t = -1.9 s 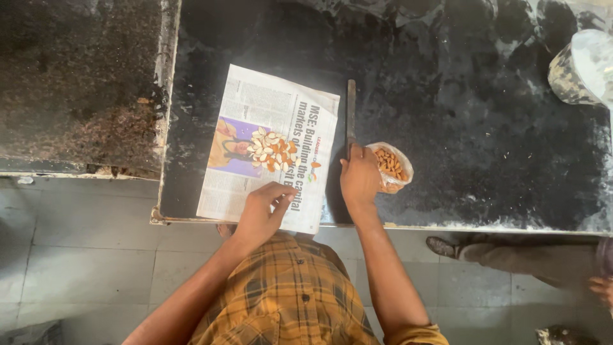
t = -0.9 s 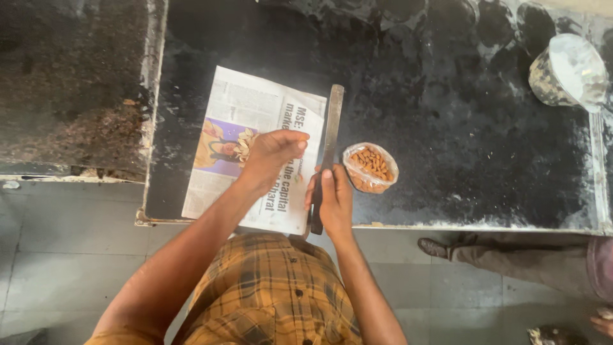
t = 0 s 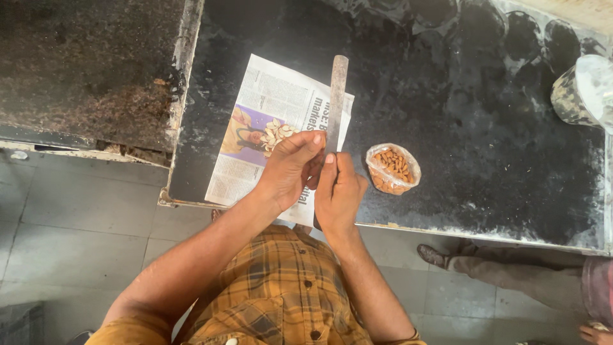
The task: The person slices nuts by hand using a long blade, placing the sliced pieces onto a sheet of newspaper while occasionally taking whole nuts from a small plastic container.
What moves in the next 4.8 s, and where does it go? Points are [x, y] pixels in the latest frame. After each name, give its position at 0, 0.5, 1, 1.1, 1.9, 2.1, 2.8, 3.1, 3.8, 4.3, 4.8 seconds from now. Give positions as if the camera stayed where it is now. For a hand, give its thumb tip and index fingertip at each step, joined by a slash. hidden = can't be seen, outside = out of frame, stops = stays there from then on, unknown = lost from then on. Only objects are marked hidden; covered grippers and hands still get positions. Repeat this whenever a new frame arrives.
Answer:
long knife with dark handle: [331, 142] [334, 137] [336, 136] [338, 136] [334, 143] [333, 145] [330, 145] [328, 143] [330, 139] [331, 141] [318, 148]
left hand: [316, 136]/[324, 140] [316, 135]/[325, 139] [319, 135]/[326, 139] [318, 136]/[327, 139] [321, 141]/[324, 144] [319, 143]/[322, 149] [319, 142]/[322, 148] [317, 138]/[319, 141] [316, 136]/[319, 145] [321, 140]/[325, 151] [317, 142]/[317, 153]
right hand: [329, 155]/[323, 166] [329, 151]/[324, 166] [331, 153]/[326, 166] [332, 152]/[326, 166] [330, 155]/[324, 169] [330, 156]/[323, 169] [329, 153]/[320, 167] [326, 149]/[319, 159] [326, 149]/[319, 162] [331, 152]/[321, 165] [319, 150]/[310, 161]

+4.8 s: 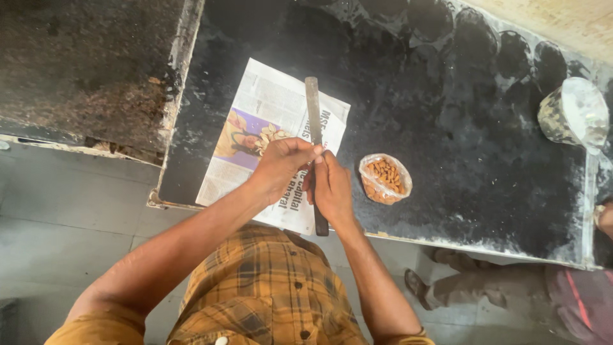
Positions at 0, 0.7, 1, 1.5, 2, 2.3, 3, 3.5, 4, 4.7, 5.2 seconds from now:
long knife with dark handle: [318, 155] [340, 175] [378, 190] [436, 229] [411, 215] [368, 175] [327, 154] [333, 154] [332, 154] [332, 157] [328, 162]
almond: hidden hidden hidden hidden [379, 167] [351, 166] [317, 153] [321, 155] [321, 156] [322, 161] [319, 163]
left hand: [317, 149]/[316, 160] [289, 139]/[286, 135] [326, 134]/[326, 132] [371, 168]/[378, 165] [376, 167]/[380, 162] [348, 164]/[352, 162] [310, 151]/[318, 154] [312, 152]/[319, 155] [312, 155]/[319, 155] [315, 161]/[319, 163] [313, 160]/[316, 165]
right hand: [319, 157]/[309, 167] [327, 172]/[332, 180] [366, 187]/[365, 193] [430, 221]/[425, 229] [414, 212]/[399, 217] [370, 182]/[358, 189] [322, 165]/[319, 175] [326, 165]/[324, 180] [327, 166]/[324, 181] stops

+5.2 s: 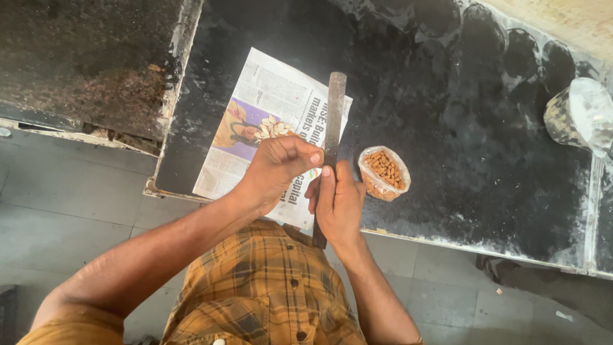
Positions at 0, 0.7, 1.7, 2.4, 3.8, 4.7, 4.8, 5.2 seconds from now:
long knife with dark handle: [330, 157] [331, 147] [325, 145] [313, 148] [409, 222] [336, 159] [328, 155] [314, 152]
almond: [321, 158] [324, 151] [324, 146] hidden hidden hidden hidden hidden
almond: hidden hidden hidden hidden hidden [315, 179] [305, 157] [305, 149]
left hand: [315, 155]/[318, 160] [320, 151]/[322, 154] [320, 147]/[321, 152] [291, 137]/[291, 131] [372, 170]/[375, 169] [310, 174]/[313, 175] [301, 162]/[306, 163] [297, 147]/[304, 152]
right hand: [325, 165]/[323, 180] [327, 159]/[321, 171] [324, 154]/[315, 166] [306, 147]/[304, 151] [409, 216]/[403, 223] [329, 160]/[328, 169] [329, 156]/[320, 169] [310, 160]/[306, 168]

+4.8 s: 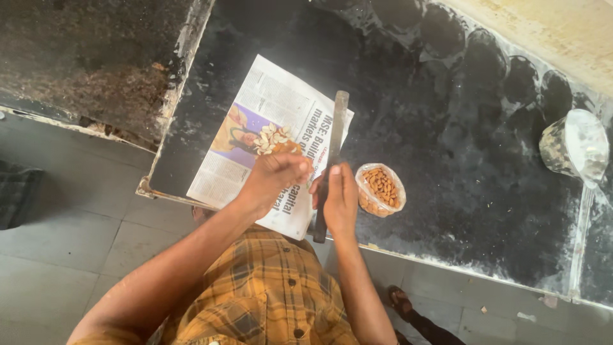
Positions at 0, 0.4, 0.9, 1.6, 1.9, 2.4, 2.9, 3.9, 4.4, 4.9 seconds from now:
long knife with dark handle: [332, 166] [319, 163] [323, 163] [327, 165] [326, 164] [326, 159] [319, 164] [316, 164] [301, 166] [308, 156]
almond: [309, 167] [311, 159] [315, 161] [319, 162] [319, 163] [322, 159] [316, 160] [317, 159] hidden hidden
left hand: [306, 172]/[310, 173] [303, 157]/[309, 162] [308, 157]/[313, 164] [313, 161]/[316, 165] [314, 159]/[315, 165] [319, 156]/[321, 161] [314, 158]/[316, 161] [315, 157]/[314, 163] [297, 152]/[292, 148] [290, 151]/[288, 147]
right hand: [333, 167]/[324, 180] [316, 170]/[311, 179] [319, 173]/[313, 180] [321, 170]/[314, 182] [321, 169]/[314, 179] [322, 164]/[316, 177] [316, 166]/[315, 179] [316, 165]/[304, 172] [295, 159]/[293, 165] [305, 150]/[306, 158]

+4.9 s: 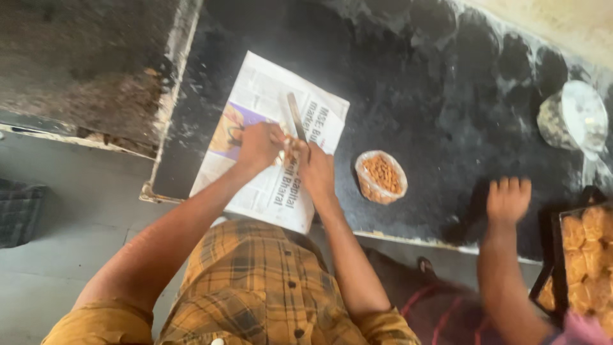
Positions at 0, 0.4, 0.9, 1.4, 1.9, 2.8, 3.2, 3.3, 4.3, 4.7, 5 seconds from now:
long knife with dark handle: [306, 152] [342, 162] [421, 241] [409, 240] [374, 179] [339, 164] [353, 174] [355, 174] [363, 165] [340, 157] [357, 177]
almond: hidden hidden hidden hidden [359, 162] [329, 159] [343, 172] [345, 172] [362, 164] [342, 150] hidden
left hand: [287, 148]/[285, 145] [297, 130]/[295, 134] [373, 170]/[384, 167] [381, 177]/[385, 174] [353, 161]/[357, 162] [325, 157]/[332, 160] [339, 166]/[341, 170] [341, 168]/[343, 173] [360, 159]/[359, 165] [335, 152]/[339, 151] [283, 147]/[283, 139]
right hand: [302, 147]/[303, 155] [332, 156]/[334, 165] [412, 230]/[407, 236] [401, 229]/[396, 235] [383, 180]/[370, 186] [335, 171]/[327, 181] [347, 179]/[340, 192] [348, 180]/[341, 192] [357, 173]/[352, 189] [339, 160]/[328, 171] [359, 171]/[349, 176]

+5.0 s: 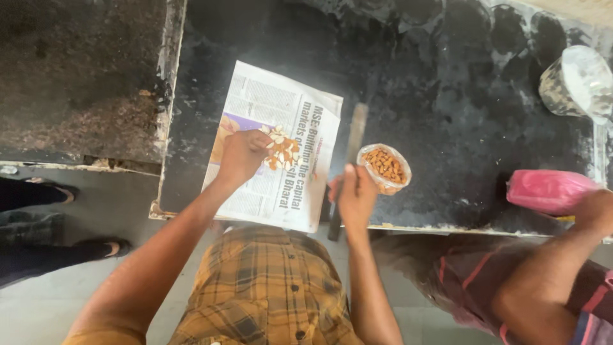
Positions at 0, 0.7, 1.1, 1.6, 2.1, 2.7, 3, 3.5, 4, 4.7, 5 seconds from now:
long knife with dark handle: [348, 172] [384, 249] [393, 258] [386, 231] [362, 177] [313, 175] [307, 175] [310, 176] [314, 174] [321, 173] [325, 177]
almond: hidden hidden hidden hidden [330, 172] [295, 159] [297, 163] [300, 164] [307, 165] [314, 167] [318, 172]
left hand: [271, 150]/[271, 142] [351, 162]/[357, 160] [369, 163]/[365, 163] [361, 178]/[357, 175] [323, 175]/[328, 169] [289, 159]/[295, 159] [289, 161]/[297, 161] [293, 164]/[300, 164] [304, 165]/[303, 168] [311, 168]/[311, 170] [316, 171]/[314, 173]
right hand: [348, 166]/[339, 172] [394, 240]/[382, 245] [402, 248]/[391, 251] [378, 217]/[381, 220] [336, 176]/[346, 171] [311, 177]/[306, 185] [303, 176]/[299, 182] [305, 179]/[303, 184] [311, 174]/[311, 185] [317, 176]/[314, 189] [322, 180]/[319, 189]

